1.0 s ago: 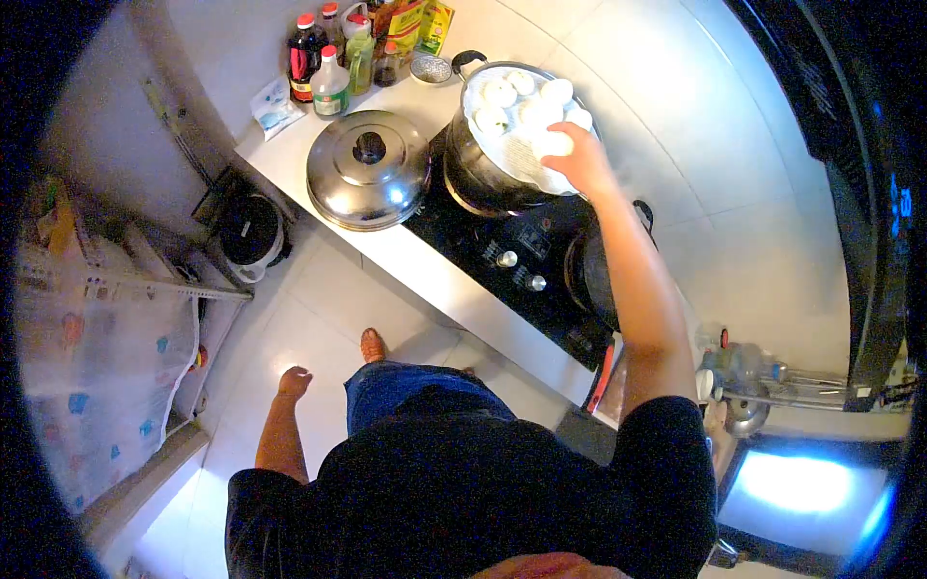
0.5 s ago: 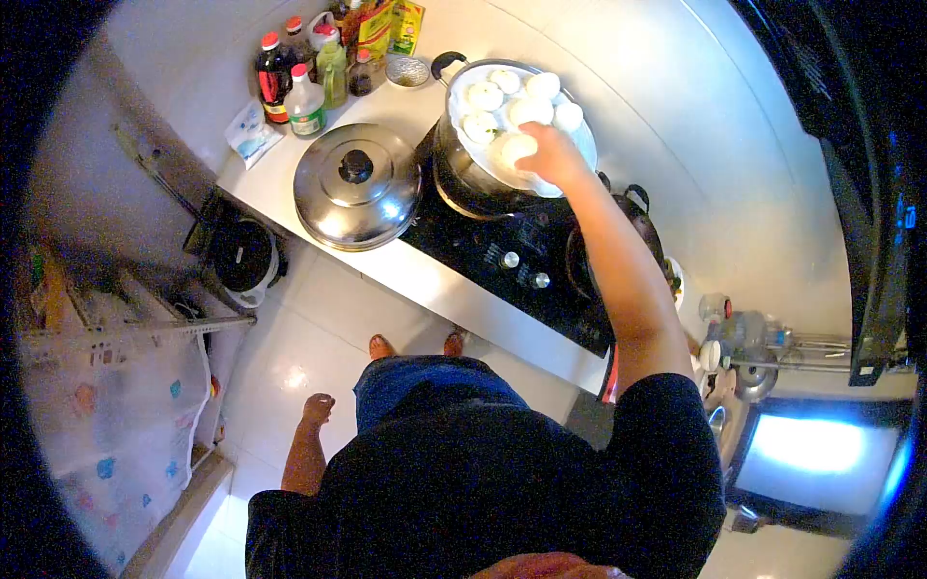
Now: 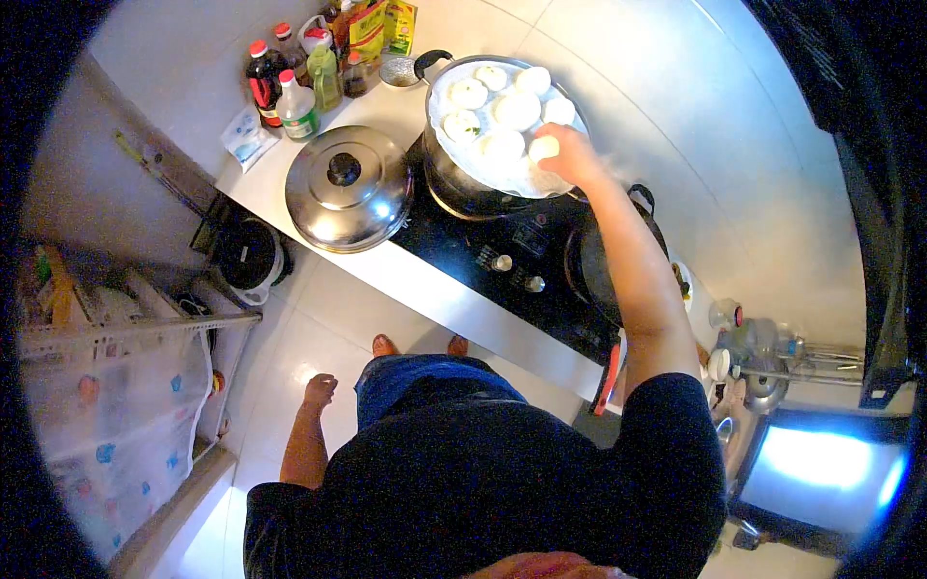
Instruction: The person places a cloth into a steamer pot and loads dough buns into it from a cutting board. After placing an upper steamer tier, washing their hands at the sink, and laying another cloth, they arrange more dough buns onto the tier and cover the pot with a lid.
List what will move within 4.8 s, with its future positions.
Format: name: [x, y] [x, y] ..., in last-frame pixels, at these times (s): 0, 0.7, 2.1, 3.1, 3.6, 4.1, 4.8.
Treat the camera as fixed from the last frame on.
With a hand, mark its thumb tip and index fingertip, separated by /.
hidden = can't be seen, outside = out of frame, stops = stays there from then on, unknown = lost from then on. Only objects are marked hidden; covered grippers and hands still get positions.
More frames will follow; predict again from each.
domed steel pot lid with black knob: [348, 188] [348, 188] [340, 195] [542, 117] [516, 118] [536, 130] [536, 130]
left hand: [335, 382]/[333, 380] [347, 395]/[346, 394] [333, 183]/[340, 162] [565, 78]/[574, 63] [559, 88]/[567, 74] [603, 102]/[619, 70] [530, 411]/[538, 394]
right hand: [544, 163]/[540, 136] [552, 121]/[552, 99] [581, 371]/[589, 356] [583, 433]/[590, 425] [584, 426]/[590, 420] [581, 439]/[588, 431] [601, 464]/[606, 455]

